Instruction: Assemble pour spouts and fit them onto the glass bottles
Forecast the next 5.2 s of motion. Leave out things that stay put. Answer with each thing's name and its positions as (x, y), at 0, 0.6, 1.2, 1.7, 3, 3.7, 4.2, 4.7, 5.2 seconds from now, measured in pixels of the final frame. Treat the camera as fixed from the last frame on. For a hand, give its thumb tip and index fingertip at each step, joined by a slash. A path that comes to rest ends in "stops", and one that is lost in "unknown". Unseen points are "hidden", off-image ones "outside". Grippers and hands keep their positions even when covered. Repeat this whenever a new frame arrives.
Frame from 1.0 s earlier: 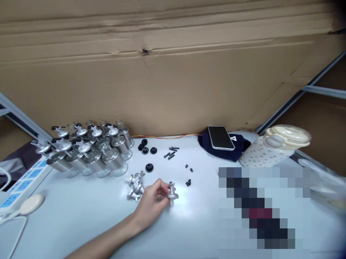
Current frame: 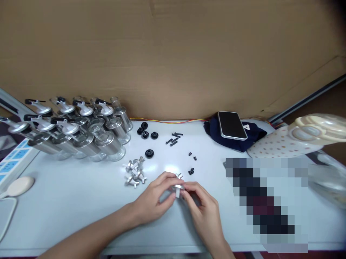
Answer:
silver pour spout body: (178, 185) (171, 177) (168, 173) (170, 177) (178, 195) (176, 188) (179, 189) (179, 191) (178, 188)
small black spout tip cap: (192, 172) (192, 172) (192, 172) (192, 180) (185, 185) (181, 176) (183, 177) (183, 178) (182, 174)
left hand: (175, 193)/(185, 184) (173, 185)/(179, 175) (171, 181)/(175, 172) (172, 184)/(177, 178) (177, 199)/(179, 184) (176, 195)/(174, 177) (180, 202)/(185, 194) (180, 203)/(185, 194) (176, 198)/(180, 186)
right hand: (183, 188)/(179, 191) (188, 186)/(194, 199) (195, 183)/(192, 173) (195, 185)/(192, 183) (190, 191)/(183, 186) (179, 194)/(183, 175) (185, 194)/(187, 179) (185, 194)/(192, 186) (183, 193)/(188, 182)

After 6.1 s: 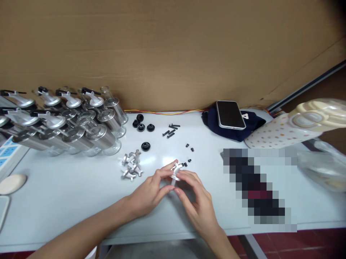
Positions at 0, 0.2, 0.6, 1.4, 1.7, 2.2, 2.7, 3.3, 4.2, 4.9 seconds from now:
silver pour spout body: (176, 176) (178, 180) (183, 175) (188, 187) (191, 186) (190, 177) (183, 179) (180, 178) (178, 184) (172, 175)
small black spout tip cap: (181, 165) (182, 170) (186, 166) (194, 174) hidden hidden hidden hidden hidden (180, 176)
black ribbed rubber stopper: (145, 147) (145, 147) (145, 147) (147, 147) (169, 159) (167, 172) (168, 173) (170, 174) (171, 182) (166, 175)
left hand: (171, 187)/(175, 176) (171, 184)/(180, 182) (172, 181)/(178, 180) (144, 149)/(148, 145) (163, 161)/(167, 156) (167, 175)/(166, 170) (167, 177)/(168, 170) (169, 180)/(170, 171) (172, 187)/(174, 178) (168, 179)/(164, 175)
right hand: (177, 186)/(174, 177) (178, 185)/(178, 184) (186, 187)/(175, 181) (193, 188)/(184, 177) (196, 185)/(192, 176) (193, 182)/(190, 180) (190, 181)/(186, 178) (184, 184)/(182, 179) (181, 186)/(179, 186) (178, 184)/(177, 173)

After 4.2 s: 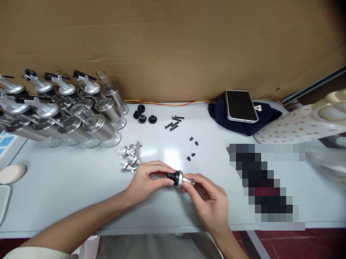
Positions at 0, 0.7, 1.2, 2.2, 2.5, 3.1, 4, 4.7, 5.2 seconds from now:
silver pour spout body: (181, 179) (175, 169) (180, 170) (176, 172) (176, 173) (174, 177) (177, 172) (176, 170) (176, 169)
small black spout tip cap: hidden (184, 171) hidden hidden hidden hidden (175, 161) (173, 156) (172, 156)
black ribbed rubber stopper: (174, 178) (168, 170) (177, 174) (177, 181) (176, 182) (174, 185) (177, 181) (174, 179) (172, 180)
left hand: (174, 182)/(177, 173) (171, 173)/(166, 169) (173, 174)/(173, 168) (179, 189)/(170, 176) (176, 189)/(170, 177) (169, 194)/(170, 180) (170, 181)/(180, 172) (174, 180)/(182, 169) (173, 180)/(181, 172)
right hand: (184, 181)/(181, 181) (181, 179)/(180, 167) (184, 178)/(179, 167) (180, 184)/(177, 174) (180, 187)/(176, 176) (180, 190)/(174, 181) (176, 183)/(178, 178) (182, 179)/(174, 167) (176, 132)/(172, 129)

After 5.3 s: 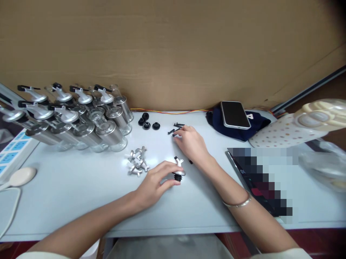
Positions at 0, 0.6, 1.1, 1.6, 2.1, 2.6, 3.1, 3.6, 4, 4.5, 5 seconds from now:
silver pour spout body: (180, 169) (176, 165) (173, 162) (172, 161) (174, 163) (172, 162) (166, 158) (167, 160) (167, 160) (168, 160) (168, 153)
small black spout tip cap: (176, 158) (172, 154) (171, 152) (170, 150) (171, 153) (170, 151) hidden hidden hidden hidden hidden
black ribbed rubber stopper: (178, 178) (175, 173) (172, 169) (171, 167) (172, 170) (171, 168) (166, 164) (168, 168) (168, 169) (169, 169) (169, 160)
black spout lever: (175, 135) (166, 141) (178, 146) (179, 150) (174, 148) (173, 149) (167, 146) (166, 148) (167, 149) (166, 149) (163, 145)
left hand: (179, 180)/(185, 172) (177, 176)/(181, 167) (175, 173)/(177, 163) (172, 171)/(164, 151) (174, 173)/(170, 148) (173, 172)/(170, 148) (170, 167)/(163, 146) (170, 167)/(164, 147) (170, 167)/(164, 149) (170, 167)/(163, 148) (166, 161)/(168, 152)
right hand: (177, 137)/(173, 136) (172, 142)/(166, 139) (180, 149)/(174, 147) (183, 148)/(178, 150) (174, 149)/(174, 148) (174, 151)/(172, 150) (168, 163)/(164, 145) (168, 163)/(165, 155) (167, 162)/(167, 160) (168, 162)/(169, 160) (174, 157)/(166, 153)

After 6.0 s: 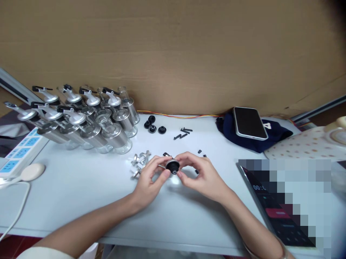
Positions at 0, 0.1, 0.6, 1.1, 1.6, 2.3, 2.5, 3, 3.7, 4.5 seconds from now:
silver pour spout body: (172, 160) (172, 160) (173, 164) (172, 165) (171, 164) (195, 146) (211, 140) (225, 138) (209, 153) (203, 156)
black ribbed rubber stopper: (173, 168) (173, 168) (173, 171) (172, 172) (171, 172) (188, 148) (203, 144) (221, 146) (201, 159) (197, 164)
black spout lever: (167, 155) (166, 154) (168, 155) (170, 157) (169, 152) (207, 139) (225, 132) (229, 126) (220, 139) (212, 142)
glass bottle with steel sleeve: (116, 137) (116, 137) (116, 137) (116, 137) (116, 137) (117, 138) (117, 136) (180, 175) (184, 173) (184, 171)
left hand: (169, 170)/(173, 160) (171, 172)/(173, 159) (169, 174)/(177, 159) (169, 175)/(178, 160) (169, 174)/(166, 172) (110, 125)/(98, 113) (114, 126)/(96, 115) (184, 162)/(190, 148) (196, 178)/(205, 145) (199, 179)/(204, 154)
right hand: (179, 173)/(174, 165) (179, 173)/(174, 166) (176, 175)/(178, 179) (176, 175)/(173, 176) (172, 171)/(169, 168) (193, 154)/(203, 155) (209, 148)/(216, 147) (229, 148)/(220, 136) (194, 171)/(208, 149) (201, 170)/(198, 156)

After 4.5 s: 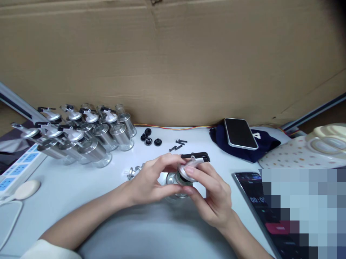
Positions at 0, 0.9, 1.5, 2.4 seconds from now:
silver pour spout body: (189, 170) (187, 178) (185, 179) (160, 159)
black spout lever: (196, 156) (190, 168) (188, 172) (166, 147)
glass bottle with steel sleeve: (177, 184) (177, 186) (177, 187) (155, 174)
left hand: (188, 192)/(190, 168) (189, 196)/(181, 182) (186, 191)/(180, 184) (163, 176)/(165, 147)
right hand: (189, 184)/(182, 170) (192, 187)/(177, 179) (191, 187)/(174, 184) (201, 182)/(214, 167)

